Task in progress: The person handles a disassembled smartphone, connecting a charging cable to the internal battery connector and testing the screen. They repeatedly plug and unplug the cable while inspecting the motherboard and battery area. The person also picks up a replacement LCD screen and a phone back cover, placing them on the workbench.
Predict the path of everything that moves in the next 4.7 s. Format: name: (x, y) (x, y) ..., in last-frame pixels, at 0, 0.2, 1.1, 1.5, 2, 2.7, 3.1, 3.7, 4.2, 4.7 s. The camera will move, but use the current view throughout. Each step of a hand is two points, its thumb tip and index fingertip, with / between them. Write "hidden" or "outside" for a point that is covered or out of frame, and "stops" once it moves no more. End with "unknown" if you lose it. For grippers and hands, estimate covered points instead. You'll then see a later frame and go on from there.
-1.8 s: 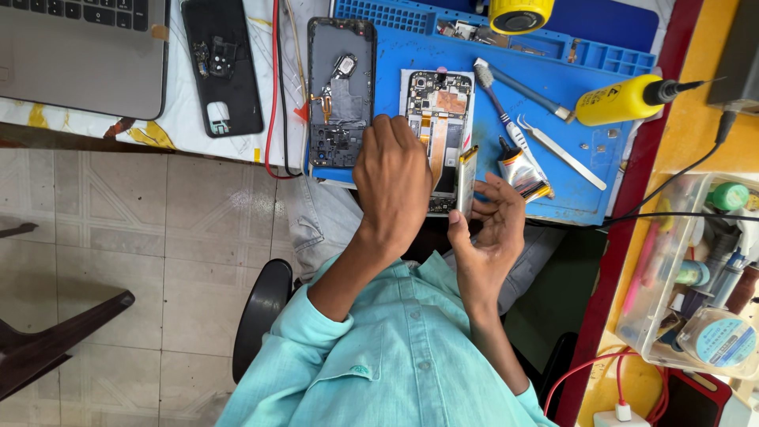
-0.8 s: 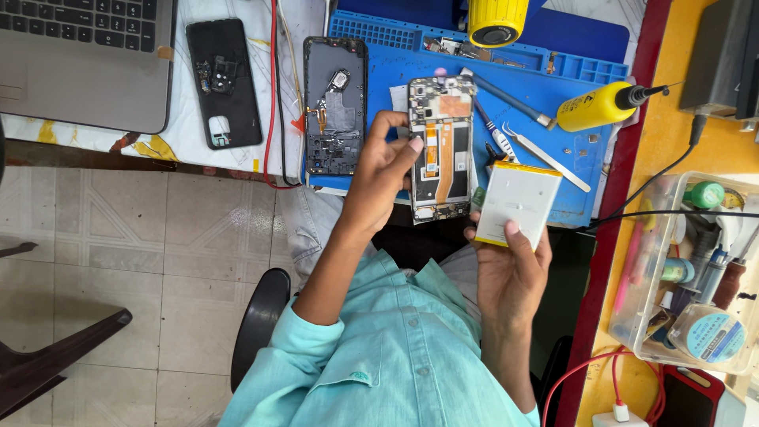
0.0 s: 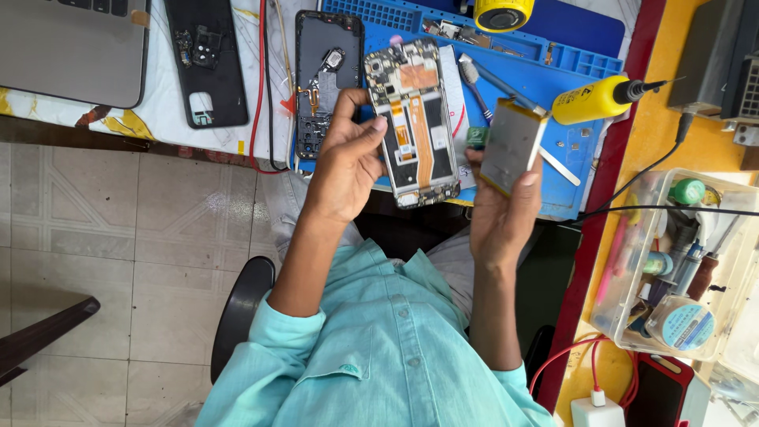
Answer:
opened smartphone with exposed motherboard: (413, 123) (410, 108) (418, 110) (421, 110) (419, 108) (422, 119) stops
silver phone battery with yellow edges: (512, 147) (503, 159) (422, 163) (435, 153) (426, 151) (426, 155) (419, 165) (425, 161) stops
left hand: (381, 120)/(377, 104) (384, 108)/(378, 90) (401, 124)/(392, 89) (393, 119)/(393, 87) (412, 132)/(397, 84) (401, 127)/(395, 91) stops
right hand: (538, 178)/(519, 131) (529, 186)/(514, 140) (403, 186)/(440, 144) (410, 173)/(434, 139) (401, 162)/(421, 130) (445, 179)/(459, 150) (456, 180)/(464, 151) (468, 166)/(457, 140) (429, 196)/(445, 133) (448, 176)/(459, 171)

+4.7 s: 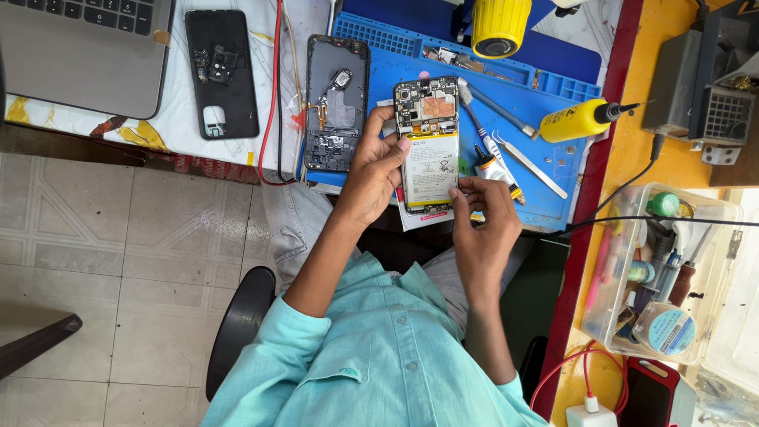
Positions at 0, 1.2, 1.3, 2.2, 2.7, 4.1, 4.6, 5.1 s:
opened smartphone with exposed motherboard: (428, 139) (432, 124) (431, 123) (430, 131) (432, 136) (435, 147) (437, 152) (437, 154)
left hand: (408, 140)/(406, 109) (375, 120)/(409, 112) (373, 118)/(409, 111) (421, 153)/(409, 107) (420, 158)/(407, 107) (429, 157)/(415, 113) (432, 162)/(422, 118) (431, 165)/(422, 119)
right hand: (453, 191)/(463, 186) (453, 164)/(452, 174) (457, 166)/(456, 173) (470, 156)/(468, 162) (445, 165)/(458, 172) (452, 170)/(467, 146) (453, 144)/(459, 119) (458, 142)/(462, 126)

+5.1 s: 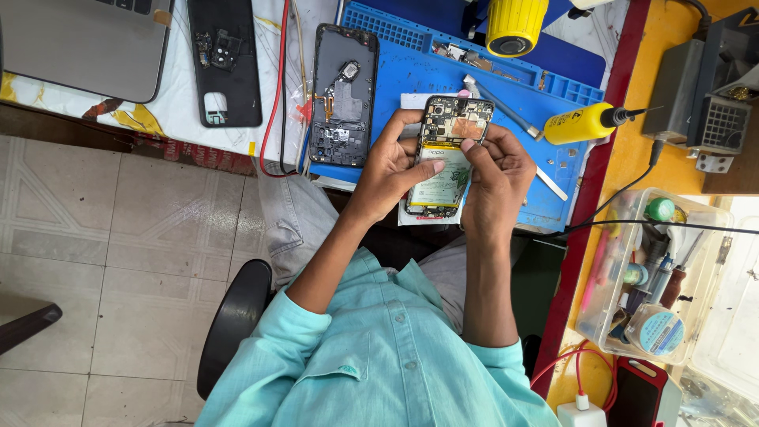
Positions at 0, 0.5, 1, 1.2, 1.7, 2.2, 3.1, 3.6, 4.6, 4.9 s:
opened smartphone with exposed motherboard: (447, 153) (447, 150) (450, 167) (428, 205) (430, 197) (430, 194) (431, 194) (434, 193) stops
silver phone battery with yellow edges: (440, 178) (440, 175) (456, 193) (434, 228) hidden hidden hidden hidden hidden hidden
left hand: (441, 163)/(433, 118) (441, 160)/(433, 113) (412, 156)/(438, 94) (415, 175)/(444, 165) (432, 181)/(440, 148) (434, 177)/(437, 145) (444, 178)/(444, 143) (448, 175)/(448, 139) stops
right hand: (468, 142)/(472, 125) (469, 135)/(471, 120) (467, 202)/(459, 179) (439, 225)/(429, 210) (440, 221)/(435, 202) (461, 197)/(462, 189) (468, 192)/(470, 191) (471, 191)/(472, 191) (477, 191)/(479, 189) (476, 190)/(478, 189)

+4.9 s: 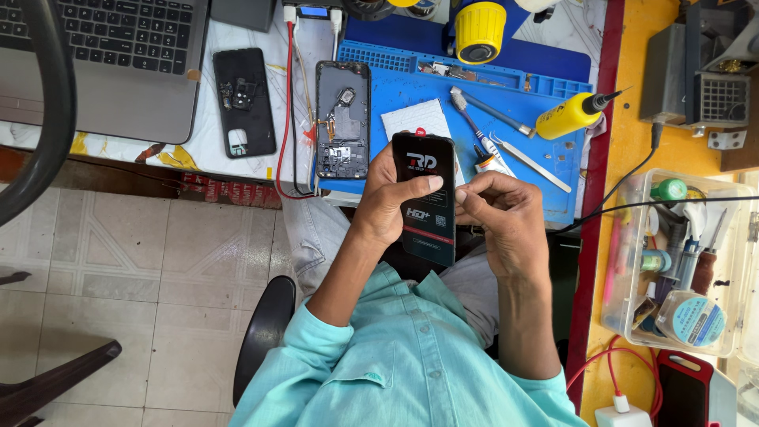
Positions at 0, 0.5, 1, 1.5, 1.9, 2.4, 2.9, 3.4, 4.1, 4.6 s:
left hand: (434, 182)/(432, 153) (444, 183)/(434, 152) (447, 186)/(438, 151) stops

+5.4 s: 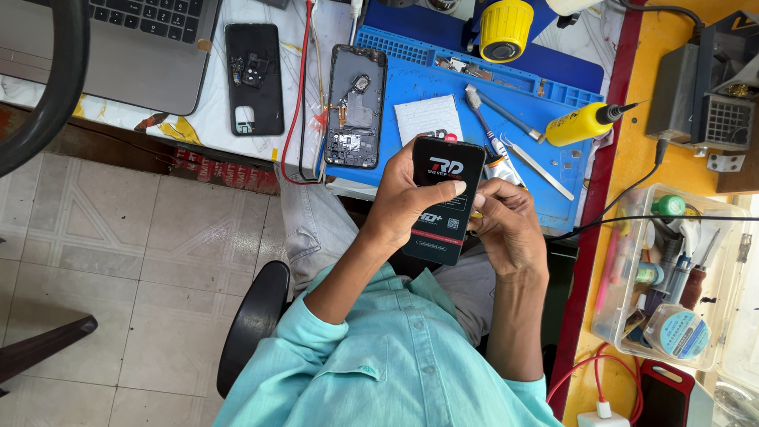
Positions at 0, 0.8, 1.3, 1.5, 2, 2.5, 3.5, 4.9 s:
opened smartphone with exposed motherboard: (444, 200) (443, 201) (443, 201) (444, 201) (445, 202) (445, 201) (445, 201) (455, 190)
left hand: (460, 187)/(454, 151) (459, 188)/(453, 155) (459, 188)/(453, 158) (460, 188)/(453, 158) (463, 192)/(456, 160) (463, 191)/(456, 158) (463, 189)/(455, 157) (442, 183)/(421, 128)
right hand: (476, 195)/(475, 200) (475, 197)/(475, 200) (475, 197)/(475, 200) (476, 197)/(475, 201) (479, 201)/(479, 203) (478, 199)/(479, 200) (477, 198)/(478, 199) (470, 229)/(480, 219)

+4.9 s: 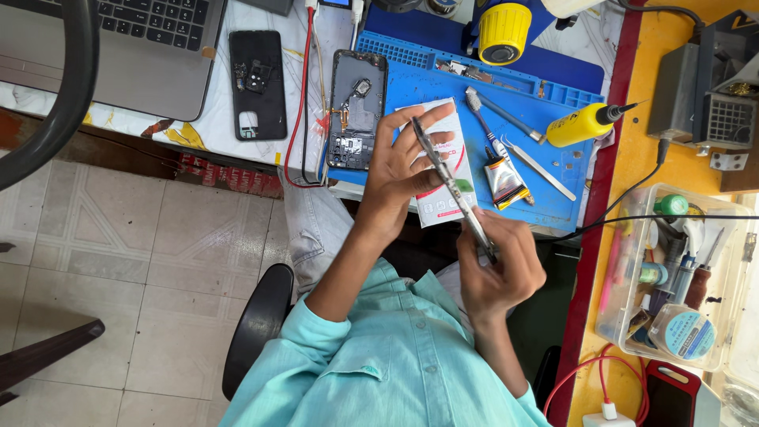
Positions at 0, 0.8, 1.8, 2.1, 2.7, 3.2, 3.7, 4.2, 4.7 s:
opened smartphone with exposed motherboard: (453, 190) (447, 202) (461, 218) (463, 218) (453, 209) (444, 214) (446, 225) stops
silver phone battery with yellow edges: hidden (441, 228) (446, 241) (449, 242) (448, 231) (448, 238) (448, 244) (446, 246) (441, 244)
left hand: (440, 183)/(419, 129) (430, 225)/(435, 188) (442, 244)/(446, 209) (444, 245)/(448, 208) (436, 236)/(439, 199) (423, 216)/(405, 188) (423, 224)/(404, 201) stops
right hand: (469, 228)/(478, 218) (478, 212)/(480, 183) (455, 220)/(480, 180) (456, 219)/(479, 178) (440, 251)/(447, 212) (447, 258)/(455, 234) (450, 263)/(457, 241) (445, 267)/(453, 240) (454, 256)/(464, 216)

